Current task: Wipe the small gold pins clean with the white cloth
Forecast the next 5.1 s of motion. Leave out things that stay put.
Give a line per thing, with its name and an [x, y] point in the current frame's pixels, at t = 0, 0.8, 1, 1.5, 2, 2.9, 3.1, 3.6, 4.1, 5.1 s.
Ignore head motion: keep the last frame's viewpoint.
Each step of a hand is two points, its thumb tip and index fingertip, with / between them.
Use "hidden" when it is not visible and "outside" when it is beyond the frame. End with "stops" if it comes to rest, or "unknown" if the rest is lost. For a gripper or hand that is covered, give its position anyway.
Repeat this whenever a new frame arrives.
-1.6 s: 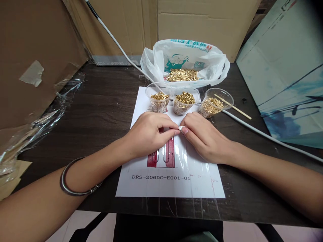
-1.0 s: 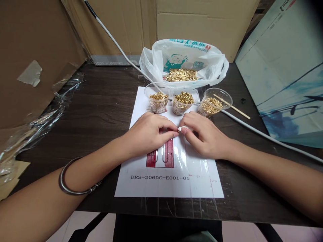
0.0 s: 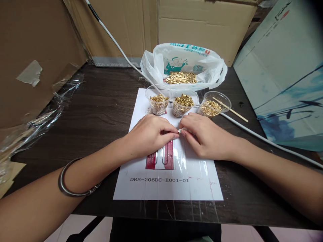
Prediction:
crumpled white cloth: [181, 130] [180, 131] [179, 131] [179, 131] [179, 131] [178, 133] [178, 133] [187, 126] [202, 127] [205, 125]
small gold pin: [179, 132] [178, 133] [178, 132] [178, 132] [178, 133] [176, 133] [176, 133] [179, 128] [180, 124] [182, 119]
left hand: [178, 136]/[179, 138] [177, 136]/[180, 138] [177, 135]/[180, 137] [177, 134]/[179, 137] [177, 135]/[179, 139] [171, 135]/[176, 134] [173, 135]/[177, 133] [181, 132]/[182, 129] [179, 127]/[180, 125] [179, 123]/[182, 117]
right hand: [184, 134]/[184, 137] [183, 134]/[183, 138] [185, 134]/[186, 140] [184, 133]/[184, 138] [184, 135]/[185, 139] [183, 136]/[181, 138] [183, 135]/[183, 139] [186, 125]/[186, 134] [187, 128]/[185, 125] [188, 124]/[187, 120]

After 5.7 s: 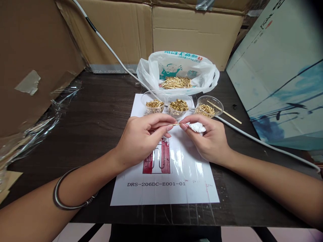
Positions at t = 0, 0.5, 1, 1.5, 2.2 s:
crumpled white cloth: [197, 127] [197, 127] [198, 130] [198, 132] [214, 59]
small gold pin: [176, 124] [177, 125] [176, 127] [176, 129] [185, 66]
left hand: [173, 127]/[178, 123] [173, 128]/[178, 123] [173, 129]/[178, 124] [174, 131]/[178, 124] [177, 139]/[180, 123]
right hand: [182, 127]/[181, 125] [182, 128]/[181, 125] [181, 130]/[180, 127] [181, 133]/[180, 128] [189, 71]/[190, 72]

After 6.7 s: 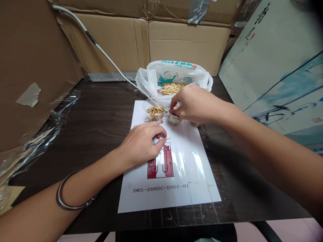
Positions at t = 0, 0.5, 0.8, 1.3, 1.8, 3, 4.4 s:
crumpled white cloth: hidden [204, 117] [193, 136] [194, 136] [193, 135] [189, 138] [187, 139]
small gold pin: [168, 139] [170, 141] [171, 138] [174, 133] [172, 137] [170, 144] [170, 144]
tiny gold pin piece: [169, 112] [180, 106] [174, 132] [175, 131] [174, 136] hidden hidden
left hand: [164, 138]/[165, 138] [170, 141]/[167, 142] [169, 139]/[166, 141] [171, 135]/[169, 136] [172, 140]/[172, 137] [170, 145]/[170, 147] [170, 147]/[169, 148]
right hand: [177, 111]/[175, 112] [187, 107]/[184, 107] [177, 132]/[177, 134] [178, 131]/[178, 133] [177, 133]/[177, 134] [173, 142]/[173, 143] [173, 144]/[173, 146]

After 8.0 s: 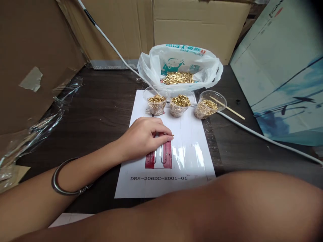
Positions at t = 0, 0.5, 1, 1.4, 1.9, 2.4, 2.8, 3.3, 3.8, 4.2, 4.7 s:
crumpled white cloth: hidden hidden [157, 211] [184, 133] [182, 135] [181, 134] [181, 136] [182, 131] [189, 131] [180, 132] [178, 133]

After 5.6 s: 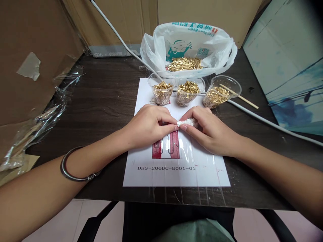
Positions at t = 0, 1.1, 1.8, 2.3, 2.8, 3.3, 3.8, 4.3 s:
right hand: [181, 128]/[182, 125] [181, 126]/[182, 126] [179, 121]/[183, 126] stops

